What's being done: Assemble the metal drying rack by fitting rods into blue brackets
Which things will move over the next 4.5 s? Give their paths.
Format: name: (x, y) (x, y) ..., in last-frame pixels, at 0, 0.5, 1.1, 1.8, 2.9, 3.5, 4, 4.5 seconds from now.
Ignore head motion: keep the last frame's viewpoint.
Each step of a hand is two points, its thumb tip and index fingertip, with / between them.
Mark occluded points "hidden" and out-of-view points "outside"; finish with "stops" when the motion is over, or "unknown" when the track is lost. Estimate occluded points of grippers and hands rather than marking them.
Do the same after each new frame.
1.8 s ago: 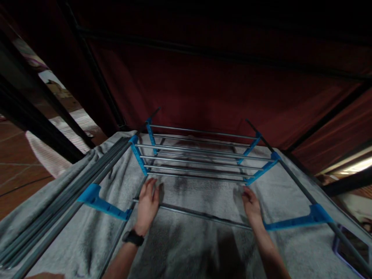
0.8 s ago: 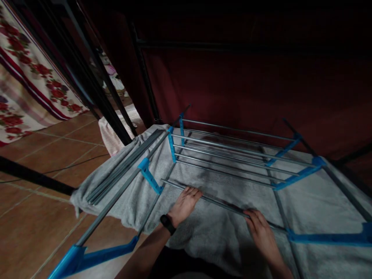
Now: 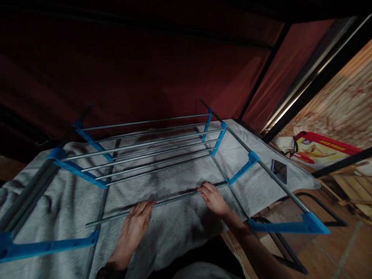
grey metal rod: (173, 199) (173, 200) (173, 202) (172, 202) (173, 203) (175, 203) stops
metal drying rack with blue brackets: (166, 161) (166, 161) (166, 161) (168, 163) (166, 165) (171, 165) (168, 169) (166, 168)
left hand: (148, 211)/(157, 203) (151, 212)/(157, 205) (155, 212)/(159, 207) (159, 212)/(162, 207) (161, 210)/(164, 205) (164, 212)/(170, 205) (166, 215)/(171, 209) (124, 238)/(127, 233)
right hand: (201, 194)/(197, 192) (202, 194)/(197, 193) (216, 196)/(210, 191) (235, 191)/(233, 183) (236, 189)/(234, 183) (239, 187)/(238, 183) (207, 206)/(202, 197) (179, 207)/(170, 205)

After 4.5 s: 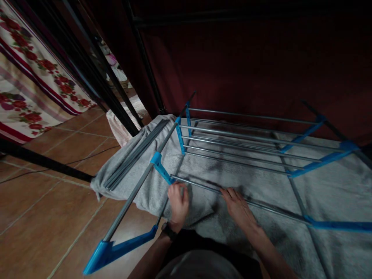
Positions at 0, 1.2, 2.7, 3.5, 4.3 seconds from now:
left hand: (187, 190)/(188, 188) (173, 180)/(172, 178) (172, 186)/(172, 179) stops
right hand: (228, 198)/(220, 191) (230, 201)/(219, 193) (211, 200)/(206, 191) (189, 189)/(182, 183) (187, 190)/(182, 184)

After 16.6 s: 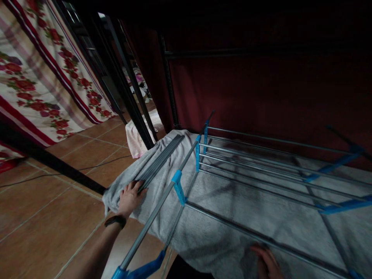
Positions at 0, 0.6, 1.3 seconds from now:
bundle of grey metal rods: (156, 164) (160, 165) (166, 167)
left hand: (144, 188)/(142, 182) (150, 189)/(147, 181) (155, 189)/(157, 182)

